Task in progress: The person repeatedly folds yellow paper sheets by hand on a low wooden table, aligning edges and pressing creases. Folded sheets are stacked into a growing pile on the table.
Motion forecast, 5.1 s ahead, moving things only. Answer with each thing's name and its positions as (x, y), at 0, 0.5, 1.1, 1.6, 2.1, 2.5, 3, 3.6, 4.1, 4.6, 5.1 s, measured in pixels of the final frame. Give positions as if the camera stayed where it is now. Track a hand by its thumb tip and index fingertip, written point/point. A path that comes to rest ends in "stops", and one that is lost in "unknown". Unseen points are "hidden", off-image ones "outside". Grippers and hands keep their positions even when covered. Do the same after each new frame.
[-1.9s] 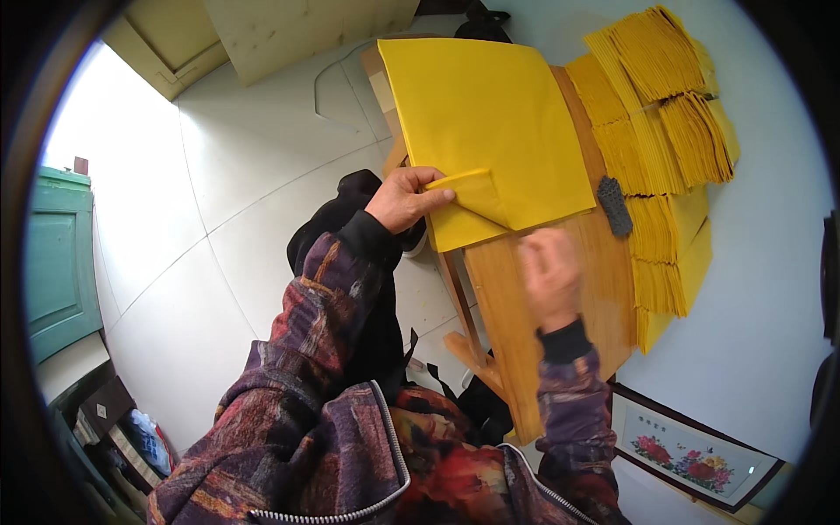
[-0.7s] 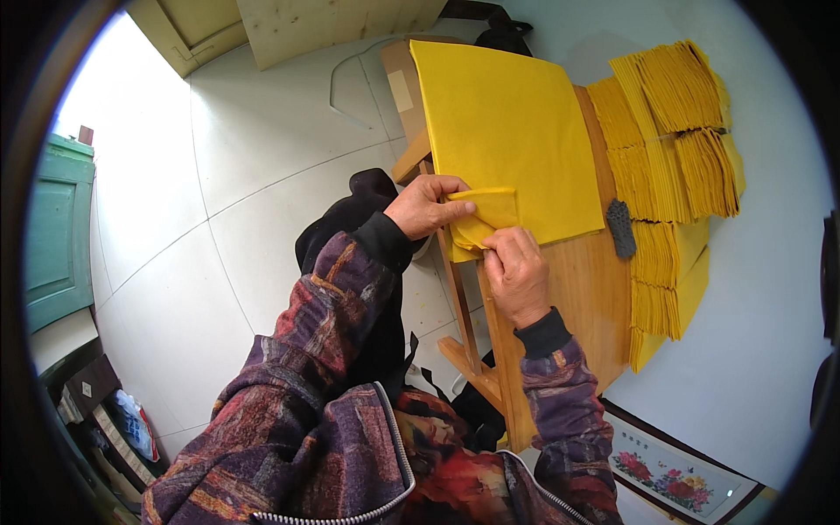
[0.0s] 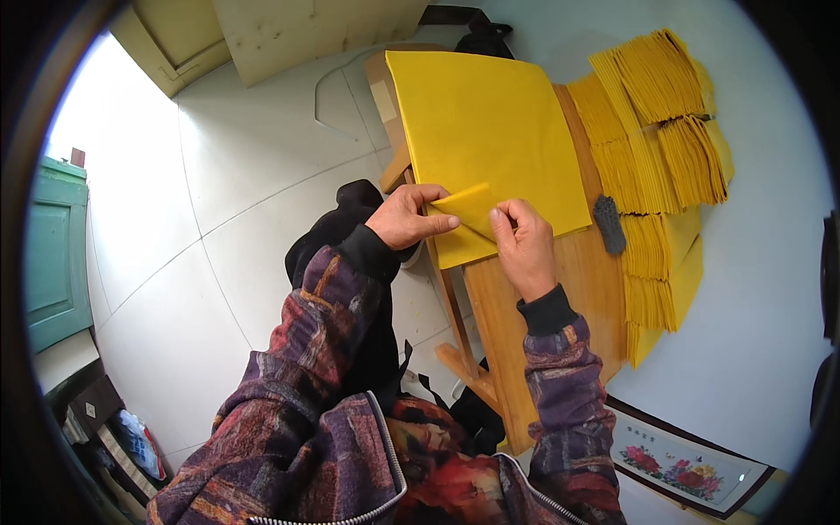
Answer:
right hand: (495, 214)/(500, 217) (468, 260)/(466, 246) (476, 252)/(480, 248) (481, 246)/(485, 244) (494, 238)/(505, 225) (468, 256)/(467, 248) (469, 245)/(479, 244) (473, 259)/(479, 245) (469, 251)/(474, 251) (481, 230)/(487, 234) (461, 263)/(462, 247)

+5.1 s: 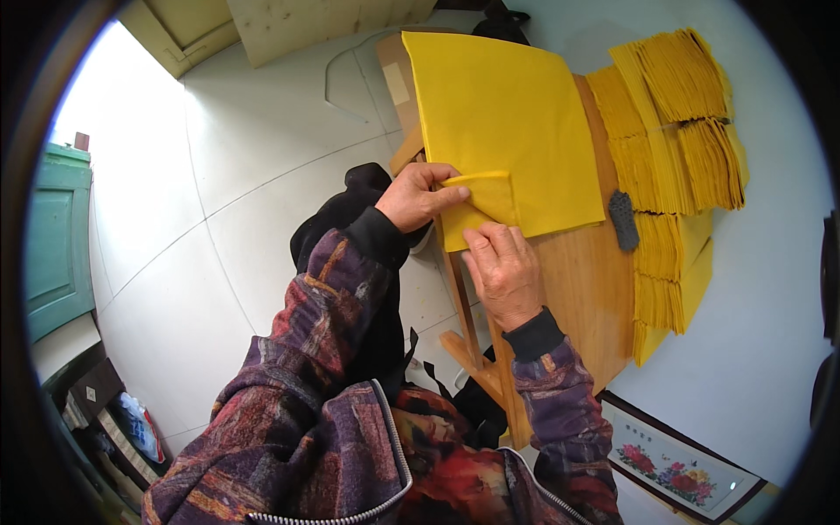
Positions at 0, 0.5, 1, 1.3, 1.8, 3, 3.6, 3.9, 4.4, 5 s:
left hand: (469, 192)/(468, 195) (469, 195)/(470, 196) (454, 197)/(454, 202) (456, 194)/(454, 198) (470, 192)/(472, 195) (455, 209)/(472, 199) (466, 197)/(470, 198) (451, 203)/(471, 198) (443, 205)/(473, 197) (463, 197)/(471, 200)
right hand: (473, 252)/(476, 236) (479, 243)/(484, 241) (625, 234)/(628, 231) (617, 224)/(619, 234) (477, 249)/(476, 226) (487, 239)/(498, 235) (486, 239)/(493, 230) (481, 240)/(495, 231) (481, 241)/(498, 231) (482, 237)/(496, 222)

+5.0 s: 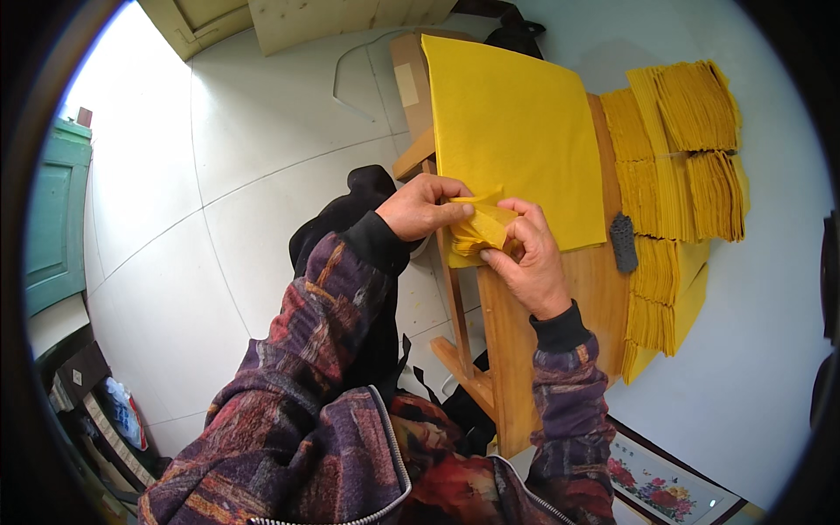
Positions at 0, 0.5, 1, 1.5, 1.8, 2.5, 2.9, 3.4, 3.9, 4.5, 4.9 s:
batch of yellow paper sheets: (513, 143) (515, 144) (514, 145) (515, 145) (516, 149) (539, 151) (551, 262) (550, 342) (545, 342) (536, 330) (537, 339)
left hand: (471, 210)/(478, 214) (474, 206)/(477, 214) (450, 209)/(476, 209) (456, 218)/(478, 213) (470, 212)/(472, 212) (438, 214)/(459, 143) (430, 189)/(431, 115) (432, 209)/(446, 164) (477, 279)/(504, 244) (534, 231)/(533, 201) (536, 242)/(536, 214)
right hand: (487, 252)/(502, 239) (496, 254)/(500, 249) (489, 250)/(503, 248) (487, 251)/(503, 246) (509, 258)/(538, 225) (504, 239)/(514, 232) (512, 375)/(520, 372) (518, 422)/(524, 421) (532, 433)/(542, 428) (543, 409)/(555, 401) (546, 409)/(559, 404)

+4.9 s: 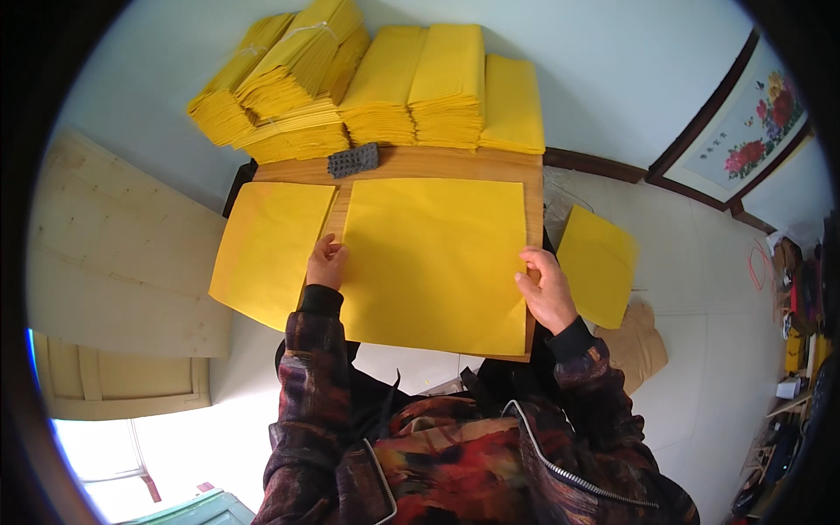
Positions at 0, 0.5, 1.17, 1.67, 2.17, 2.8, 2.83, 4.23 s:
left hand: (343, 247)/(332, 237) (343, 245)/(333, 234) (362, 257)/(352, 231) (431, 302)/(422, 261) (377, 312)/(355, 277) (394, 333)/(400, 300) (394, 333)/(400, 300) (408, 335)/(407, 301)
right hand: (518, 277)/(524, 257) (518, 272)/(523, 253) (499, 277)/(501, 252) (476, 308)/(472, 276) (481, 303)/(475, 270) (468, 311)/(470, 278) (467, 315)/(468, 282) (454, 330)/(455, 327)

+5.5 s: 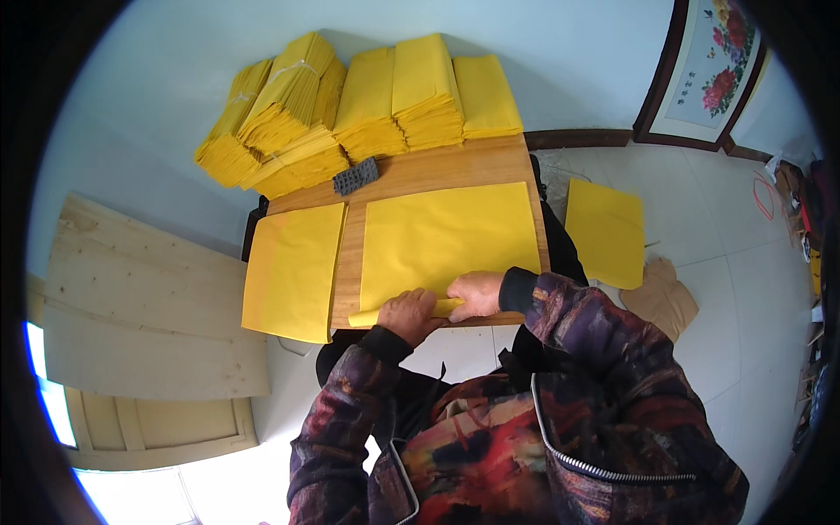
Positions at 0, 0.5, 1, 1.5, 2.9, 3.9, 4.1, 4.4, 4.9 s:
batch of yellow paper sheets: (449, 253) (444, 257) (445, 261) (455, 264) (458, 279) (460, 294) (453, 310) (451, 306) (442, 319)
left hand: (444, 323)/(431, 304) (443, 328)/(436, 307) (436, 320)/(429, 304) (443, 319)/(431, 300) (434, 316)/(424, 301) (440, 340)/(437, 319) (427, 320)/(424, 306) (431, 339)/(429, 317) (421, 336)/(419, 315)
right hand: (452, 322)/(461, 306) (461, 323)/(465, 304) (471, 309)/(470, 298) (484, 303)/(479, 294) (496, 303)/(486, 294) (488, 299)/(484, 281) (491, 331)/(486, 312) (489, 311)/(482, 289) (486, 335)/(475, 307)

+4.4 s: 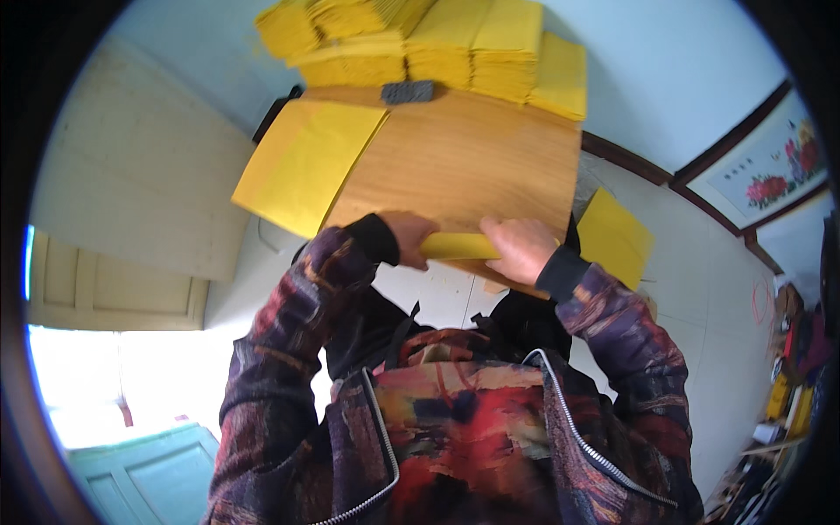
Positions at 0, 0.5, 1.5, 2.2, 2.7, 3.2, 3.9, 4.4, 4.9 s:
batch of yellow paper sheets: (455, 245) (442, 254) (429, 201) (444, 186) (446, 243) (417, 169) (451, 144) (463, 137) (417, 188)
left hand: (423, 269)/(428, 249) (414, 263)/(419, 243) (433, 236)/(445, 203) (391, 220)/(382, 190) (424, 226)/(428, 221) (418, 168)/(437, 156) (492, 214)/(483, 194) (489, 211)/(486, 178) (452, 240)/(460, 219)
right hand: (490, 264)/(491, 242) (480, 286)/(477, 256) (466, 273)/(456, 248) (484, 254)/(484, 226) (479, 279)/(476, 249) (444, 201)/(455, 185) (443, 221)/(447, 185) (454, 240)/(453, 222) (459, 301)/(450, 283)

